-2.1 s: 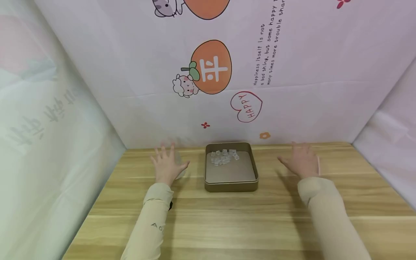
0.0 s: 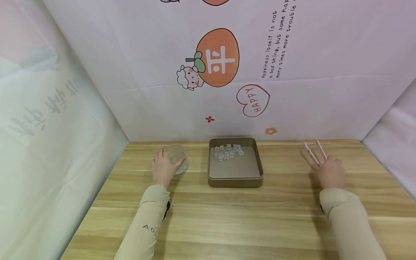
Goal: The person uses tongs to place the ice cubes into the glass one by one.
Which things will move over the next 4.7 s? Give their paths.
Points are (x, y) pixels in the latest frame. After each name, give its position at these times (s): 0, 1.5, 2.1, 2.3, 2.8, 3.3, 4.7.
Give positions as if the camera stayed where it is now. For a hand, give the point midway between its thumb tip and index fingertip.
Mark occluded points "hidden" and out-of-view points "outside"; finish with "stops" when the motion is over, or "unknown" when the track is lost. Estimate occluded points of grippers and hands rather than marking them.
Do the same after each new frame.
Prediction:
clear glass cup: (176, 159) (183, 157) (189, 156) (190, 155) (191, 156) (192, 156) (195, 158)
pink tongs: (317, 156) (243, 151) (235, 159) (234, 158) (228, 158) (230, 159) (214, 151)
clear ice cube: hidden hidden hidden (219, 158) (219, 158) (218, 157) (201, 148)
left hand: (179, 153) (187, 152) (193, 153) (194, 152) (194, 152) (195, 153) (199, 154)
right hand: (324, 166) (253, 155) (243, 162) (242, 162) (237, 163) (239, 165) (224, 154)

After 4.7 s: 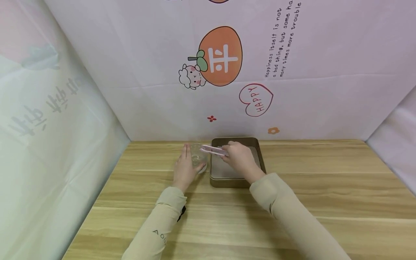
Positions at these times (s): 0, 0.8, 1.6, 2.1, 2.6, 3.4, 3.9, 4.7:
pink tongs: (216, 151) (209, 153) (214, 147) (230, 143) (241, 150) (241, 155) stops
right hand: (226, 154) (217, 157) (224, 151) (241, 146) (249, 154) (249, 161) stops

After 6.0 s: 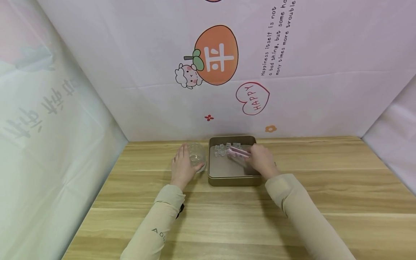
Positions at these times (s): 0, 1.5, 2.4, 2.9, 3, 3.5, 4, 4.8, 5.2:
pink tongs: (242, 152) (211, 153) (210, 155) (208, 153) (208, 152) (216, 142) (233, 139) (242, 151) (242, 151)
clear ice cube: (230, 149) (198, 150) (197, 152) hidden hidden hidden hidden hidden hidden
right hand: (250, 157) (220, 156) (219, 158) (218, 156) (219, 156) (227, 146) (243, 144) (252, 157) (252, 159)

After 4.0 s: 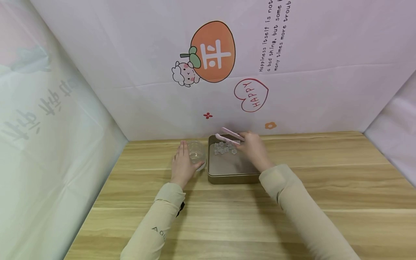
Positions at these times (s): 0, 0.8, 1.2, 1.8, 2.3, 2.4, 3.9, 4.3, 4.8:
pink tongs: (232, 137) (242, 149) (241, 149) (242, 152) (242, 151) (243, 151) (218, 145) (210, 152) (210, 153)
clear ice cube: (233, 152) (233, 152) (233, 152) (233, 151) (233, 149) (232, 149) (205, 141) (198, 149) (197, 151)
right hand: (242, 141) (251, 155) (251, 156) (253, 157) (253, 158) (253, 157) (229, 148) (221, 155) (220, 156)

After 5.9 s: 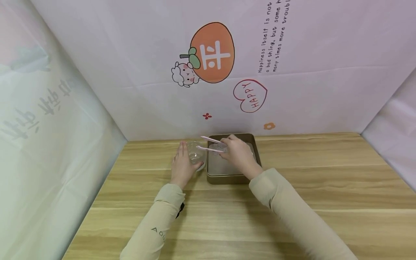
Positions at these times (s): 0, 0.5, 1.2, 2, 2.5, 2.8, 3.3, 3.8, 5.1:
pink tongs: (213, 145) (231, 139) (243, 147) (244, 149) (245, 149) (245, 150) (244, 151) (243, 150) (218, 145)
clear ice cube: hidden hidden hidden (238, 149) (238, 149) (238, 149) (236, 150) (236, 149) (205, 141)
right hand: (224, 149) (241, 144) (257, 153) (257, 153) (257, 153) (258, 153) (256, 154) (257, 154) (227, 148)

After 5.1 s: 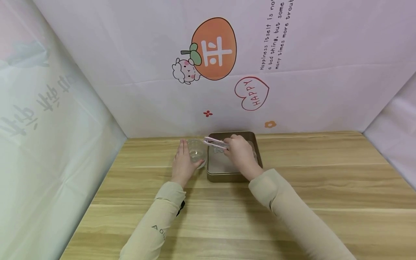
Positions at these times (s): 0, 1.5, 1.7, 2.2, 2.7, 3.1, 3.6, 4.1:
pink tongs: (218, 143) (210, 150) (211, 146) (223, 141) (228, 148) stops
right hand: (228, 147) (221, 152) (222, 149) (233, 146) (239, 154) stops

